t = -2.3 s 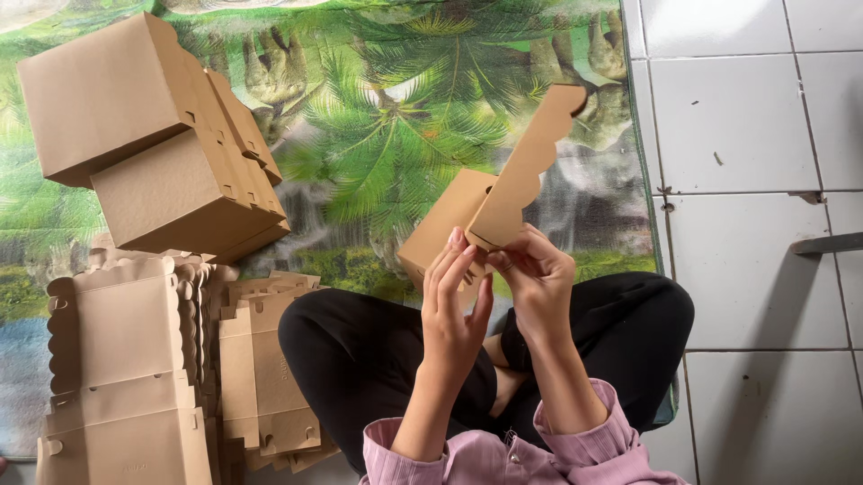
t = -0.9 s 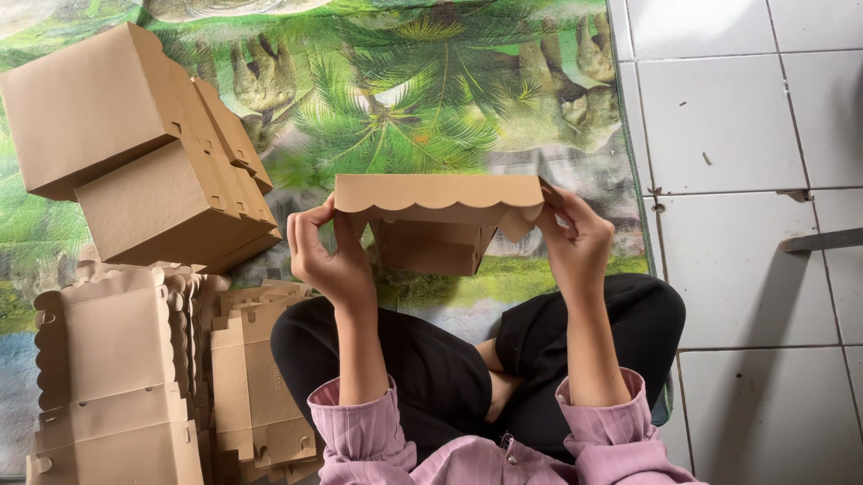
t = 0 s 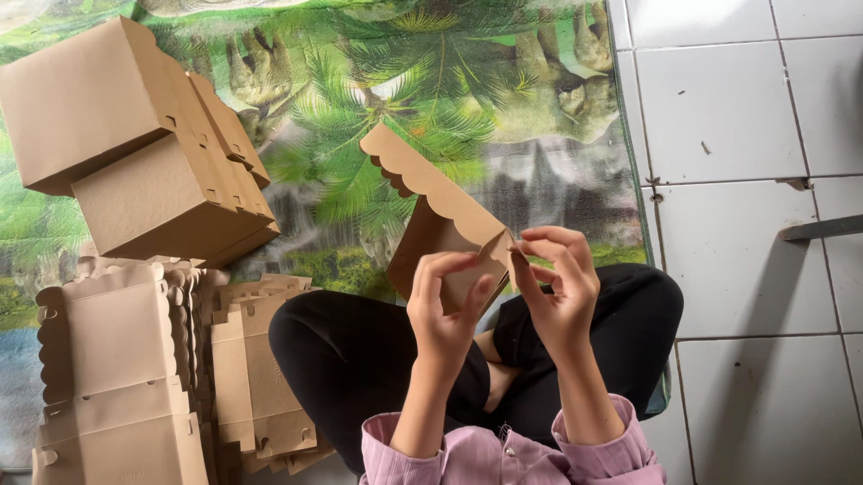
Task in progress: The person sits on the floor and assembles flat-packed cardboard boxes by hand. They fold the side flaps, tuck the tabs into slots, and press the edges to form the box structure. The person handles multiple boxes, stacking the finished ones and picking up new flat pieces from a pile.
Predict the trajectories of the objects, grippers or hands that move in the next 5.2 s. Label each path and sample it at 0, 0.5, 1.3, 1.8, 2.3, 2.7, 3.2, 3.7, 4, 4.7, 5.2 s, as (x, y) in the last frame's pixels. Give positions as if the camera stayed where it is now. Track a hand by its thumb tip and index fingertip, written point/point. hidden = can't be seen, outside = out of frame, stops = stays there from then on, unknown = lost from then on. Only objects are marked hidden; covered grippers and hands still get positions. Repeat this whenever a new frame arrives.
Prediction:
brown cardboard box with scalloped lid: (442, 222) (448, 230) (443, 242) (444, 233) (442, 241) (444, 228) (457, 224) (461, 228) (465, 227) (464, 233) (465, 236)
left hand: (494, 277)/(472, 259) (498, 267)/(492, 272) (503, 276)/(500, 286) (497, 272)/(493, 279) (502, 273)/(498, 280) (501, 274)/(482, 262) (486, 269)/(483, 268) (506, 277)/(485, 265) (493, 271)/(487, 277) (501, 280)/(488, 282) (493, 273)/(478, 291)
right hand: (517, 254)/(518, 246) (517, 270)/(524, 266) (517, 266)/(521, 263) (514, 273)/(521, 265) (511, 266)/(517, 263) (500, 279)/(499, 266) (513, 296)/(496, 280) (526, 292)/(499, 277) (532, 292)/(513, 267) (518, 296)/(498, 270) (503, 304)/(520, 253)

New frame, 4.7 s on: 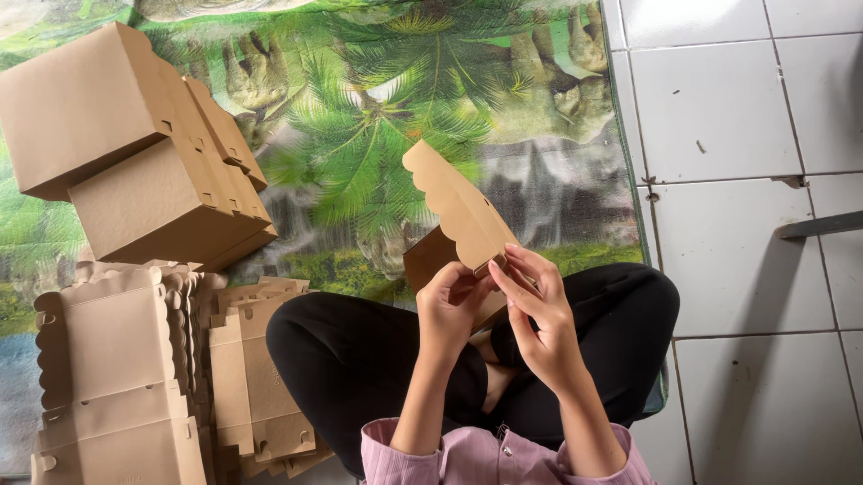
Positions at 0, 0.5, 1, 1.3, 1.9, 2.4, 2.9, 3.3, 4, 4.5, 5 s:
brown cardboard box with scalloped lid: (458, 232) (459, 235) (463, 237) (497, 229) (502, 213) (510, 186) (477, 198) (459, 208) (441, 212) (464, 221) (456, 232)
left hand: (496, 279)/(482, 281) (487, 272)/(473, 289) (484, 274)/(476, 263) (415, 261)/(411, 250) (437, 277)/(406, 262) (426, 270)/(375, 228) (449, 314)/(395, 227) (469, 329)/(423, 230) (464, 280)/(428, 217) (448, 268)/(402, 222) (454, 275)/(415, 250)
right hand: (511, 294)/(491, 268) (497, 303)/(513, 251) (515, 287)/(521, 247) (536, 266)/(549, 242) (543, 264)/(555, 245) (550, 272)/(565, 250) (542, 273)/(551, 258) (532, 274)/(538, 253) (516, 289)/(514, 261) (494, 284)/(500, 257) (472, 252)/(469, 239)

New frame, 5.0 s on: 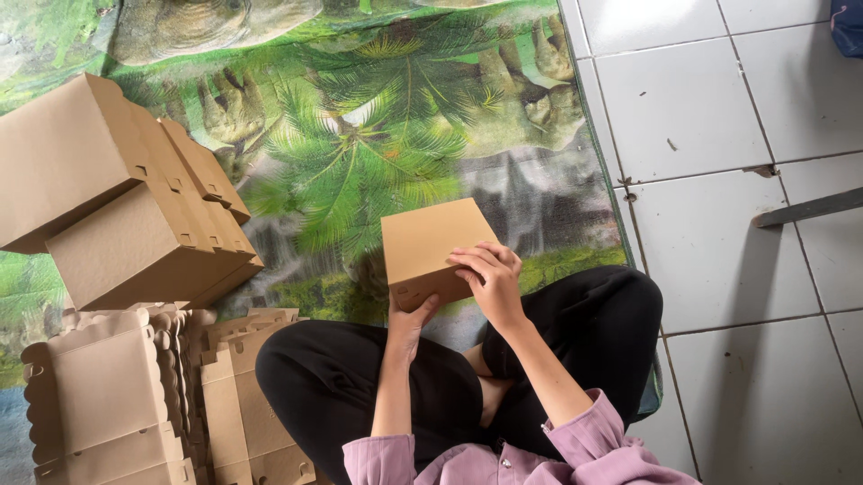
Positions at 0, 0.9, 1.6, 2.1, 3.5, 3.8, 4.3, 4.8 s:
left hand: (440, 293)/(401, 271) (398, 277)/(389, 268) (425, 287)/(393, 274) (452, 293)/(424, 264) (419, 280)/(408, 280) (430, 269)/(413, 271) (431, 267)/(426, 276) (414, 271)/(405, 268)
right hand: (455, 270)/(450, 258) (472, 279)/(457, 269) (483, 309)/(461, 269) (483, 312)/(461, 268) (496, 277)/(502, 242) (495, 263)/(507, 251) (482, 247)/(501, 251) (495, 239)/(501, 239)

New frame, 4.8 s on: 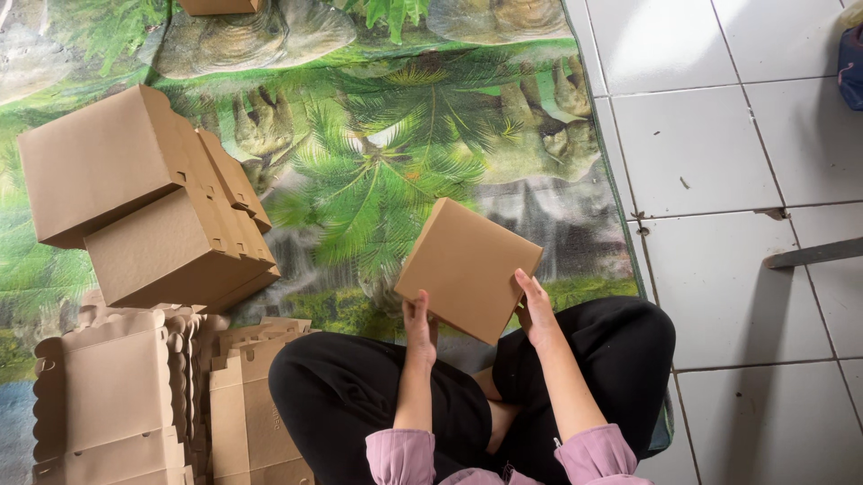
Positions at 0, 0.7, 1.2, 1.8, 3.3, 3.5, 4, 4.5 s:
brown cardboard box with scalloped lid: (469, 269) (471, 271) (456, 272) (451, 268) (459, 276) (455, 271) (465, 254) (465, 243)
left hand: (429, 290)/(419, 287) (477, 318)/(433, 295) (473, 320)/(427, 298) (454, 321)/(417, 303) (435, 298)/(424, 305) (430, 297)/(418, 305) (395, 302)/(386, 298) (432, 296)/(419, 283)
right hand: (512, 264)/(516, 264) (500, 308)/(484, 272) (508, 278)/(488, 225) (468, 337)/(452, 286) (515, 266)/(531, 248) (507, 266)/(522, 246) (510, 261)/(515, 246) (519, 258)/(522, 244)

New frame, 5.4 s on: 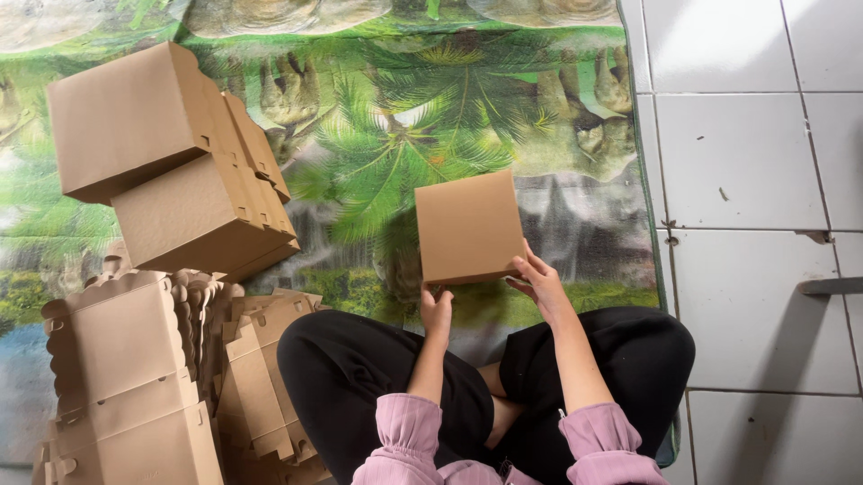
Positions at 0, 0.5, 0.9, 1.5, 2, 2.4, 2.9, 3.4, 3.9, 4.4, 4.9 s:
brown cardboard box with scalloped lid: (471, 228) (473, 220) (428, 191) (99, 131) (95, 143) stops
flat folded cardboard box blank: (272, 377) (272, 377) (272, 377) (272, 377) (272, 377) (272, 377) (272, 377) (272, 377) (272, 377) (281, 383) (269, 326)
left hand: (453, 294)/(428, 275) (466, 315)/(437, 285) (464, 319)/(438, 298) (467, 315)/(456, 291) (470, 312)/(455, 295) (489, 319)/(488, 312) (481, 392)/(490, 390) (280, 394)/(235, 409) (302, 398)/(251, 406) (301, 396)/(273, 404) (278, 366)/(276, 339)
right hand: (510, 256)/(518, 241) (520, 254)/(527, 251) (466, 236)/(453, 249) (144, 140)/(182, 137) (154, 151)/(203, 123) (443, 335)/(417, 307) (458, 340)/(451, 300) (454, 345)/(446, 307) (456, 344)/(448, 310) (457, 343)/(450, 311) (458, 333)/(453, 313)

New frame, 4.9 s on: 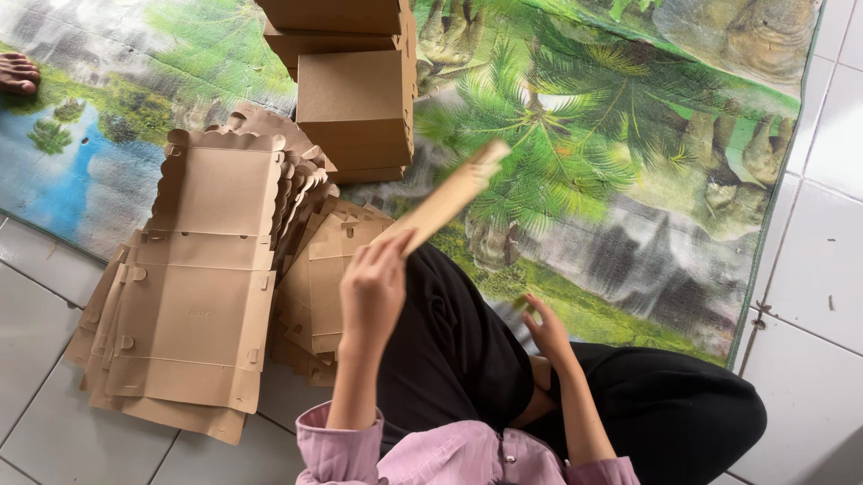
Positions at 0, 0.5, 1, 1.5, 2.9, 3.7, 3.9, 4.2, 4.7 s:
flat folded cardboard box blank: (429, 216) (575, 269) (645, 243) (590, 250) (573, 245) (568, 247) (564, 247) (562, 247) (568, 239)
left hand: (399, 259)/(412, 233) (548, 262)/(526, 243) (542, 275)/(529, 269) (523, 277)/(517, 265) (545, 292)/(532, 274) (525, 287)/(509, 267) (521, 289)/(503, 269) (523, 287)/(509, 276) (515, 280)/(496, 264)
right hand: (522, 315)/(522, 295) (635, 282)/(602, 278) (631, 287)/(644, 265) (594, 285)/(614, 270) (592, 288)/(598, 289) (583, 293)/(591, 276) (569, 286)/(611, 261) (563, 293)/(611, 262) (638, 270)/(642, 270)

